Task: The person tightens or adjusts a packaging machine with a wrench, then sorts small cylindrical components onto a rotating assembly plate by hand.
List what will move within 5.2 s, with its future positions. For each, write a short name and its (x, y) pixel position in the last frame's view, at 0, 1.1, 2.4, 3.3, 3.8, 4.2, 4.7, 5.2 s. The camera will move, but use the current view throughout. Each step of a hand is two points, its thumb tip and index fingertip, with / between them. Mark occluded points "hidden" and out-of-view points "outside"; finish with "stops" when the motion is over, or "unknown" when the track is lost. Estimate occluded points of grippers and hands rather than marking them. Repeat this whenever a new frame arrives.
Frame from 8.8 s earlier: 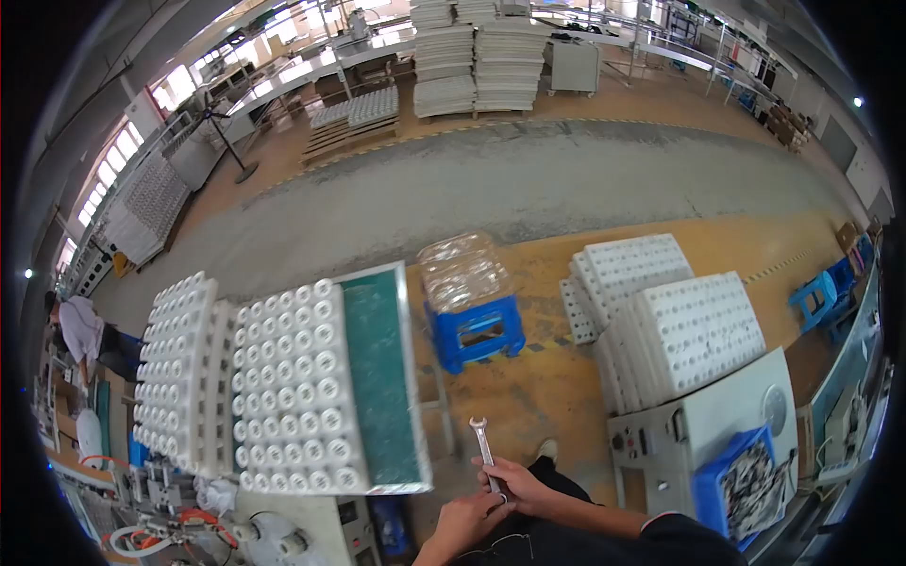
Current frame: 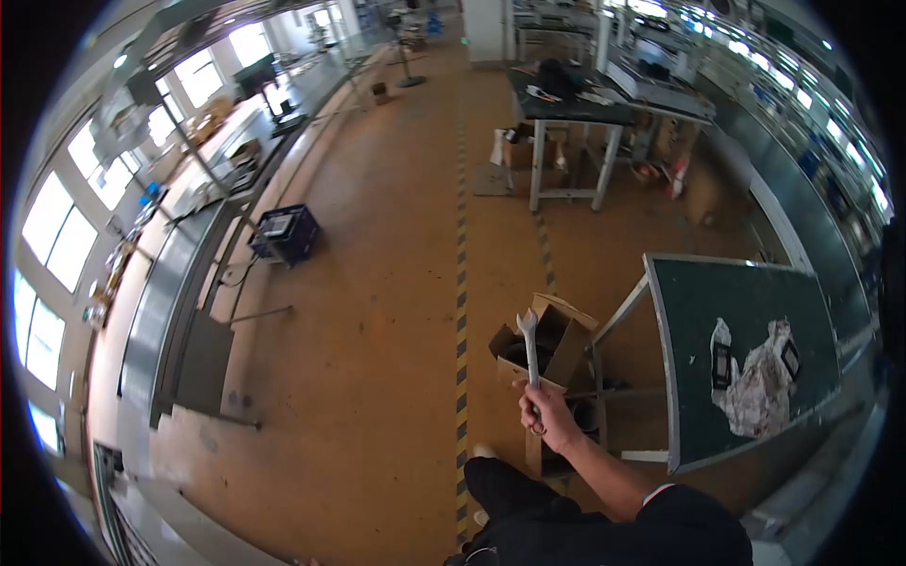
silver open-end wrench: hidden (451, 134) (554, 58) (549, 33) (552, 46) (557, 49) (557, 49) hidden
black fabric tool bag: (558, 79) (558, 79) (555, 63) (545, 41) (543, 45) (545, 43) (550, 47) (551, 55)

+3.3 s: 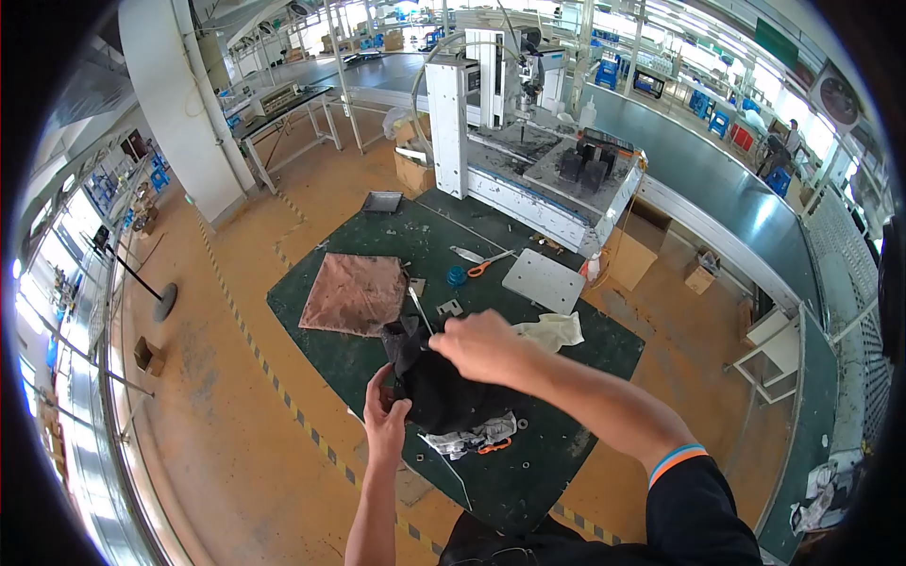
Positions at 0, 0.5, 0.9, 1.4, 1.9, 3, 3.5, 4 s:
silver open-end wrench: (422, 316) (426, 317) (452, 322) (452, 322) hidden hidden hidden hidden
black fabric tool bag: (446, 382) (442, 382) (446, 377) (462, 378) (458, 370) hidden hidden (473, 361)
left hand: (406, 404)/(392, 367) (405, 410)/(392, 373) (399, 404)/(388, 369) (462, 380)/(456, 349) (498, 424)/(500, 394) unknown
right hand: (456, 353)/(449, 347) (434, 375)/(430, 377) (456, 404)/(461, 390) (534, 419)/(532, 413) outside unknown

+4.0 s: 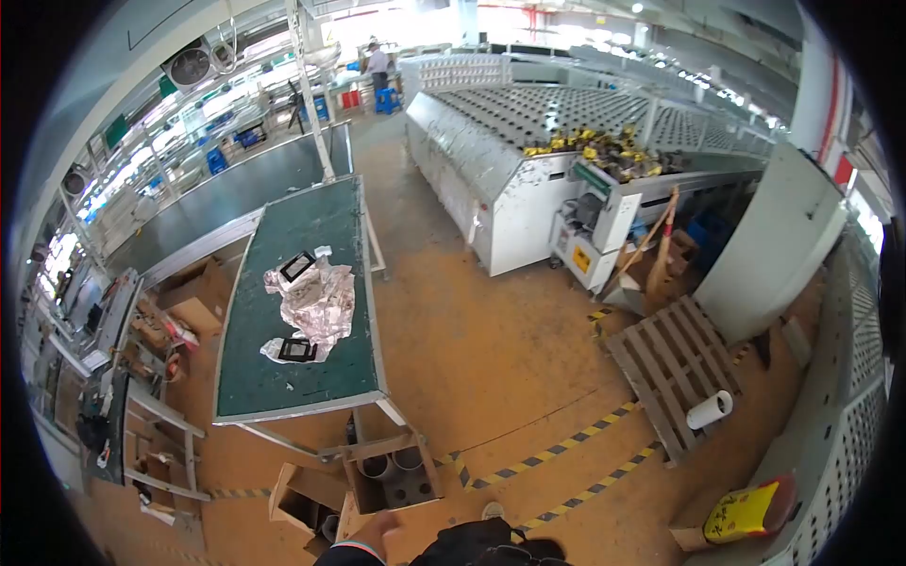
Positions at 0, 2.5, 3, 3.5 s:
left hand: (401, 526)/(397, 523) (383, 66)/(382, 64) (365, 63)/(365, 61) (367, 60)/(367, 59)
right hand: (662, 551)/(658, 552) (432, 144)/(434, 148) (405, 122)/(404, 124) (383, 111)/(383, 113)

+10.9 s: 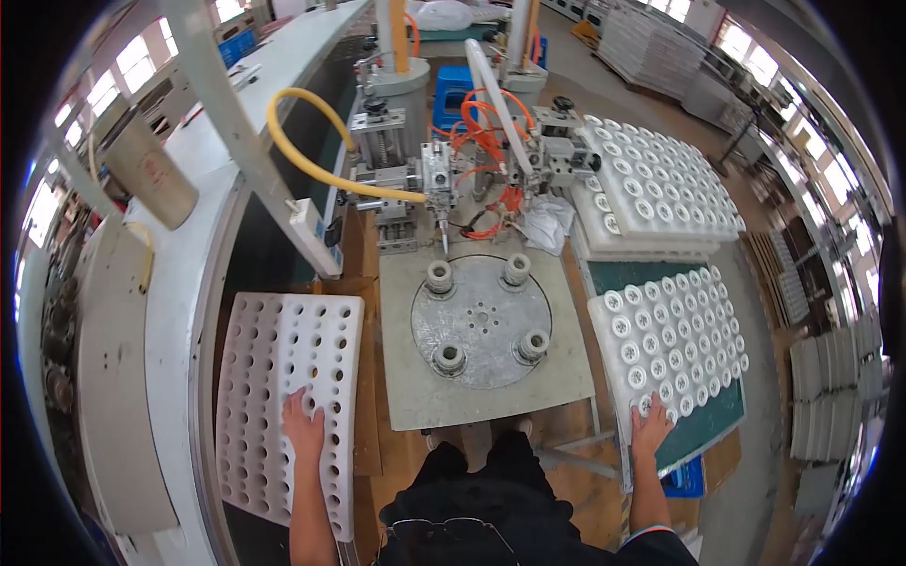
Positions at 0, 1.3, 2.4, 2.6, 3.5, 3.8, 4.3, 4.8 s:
white cylindrical lamp component: (654, 420) (446, 258) stops
white cylindrical lamp component: (646, 403) (594, 295) (568, 177) stops
white cylindrical lamp component: (637, 376) (637, 376) (563, 323) (552, 330) (481, 317) stops
white cylindrical lamp component: (628, 351) (628, 351) hidden hidden (584, 307) (578, 314) (567, 327) (567, 327)
left hand: (320, 409)/(306, 389) (354, 415)/(323, 379) (361, 411)/(327, 376) (363, 412)/(327, 379) (363, 413)/(331, 375) (365, 411)/(332, 376) (360, 414)/(330, 378) (492, 354)/(481, 324)
right hand: (636, 412)/(656, 395) (523, 337)/(523, 305) (547, 344)/(557, 313) (538, 353)/(549, 320) (570, 308)/(574, 290) (523, 336)/(517, 314) (597, 314)/(614, 288) (608, 306)/(620, 286)

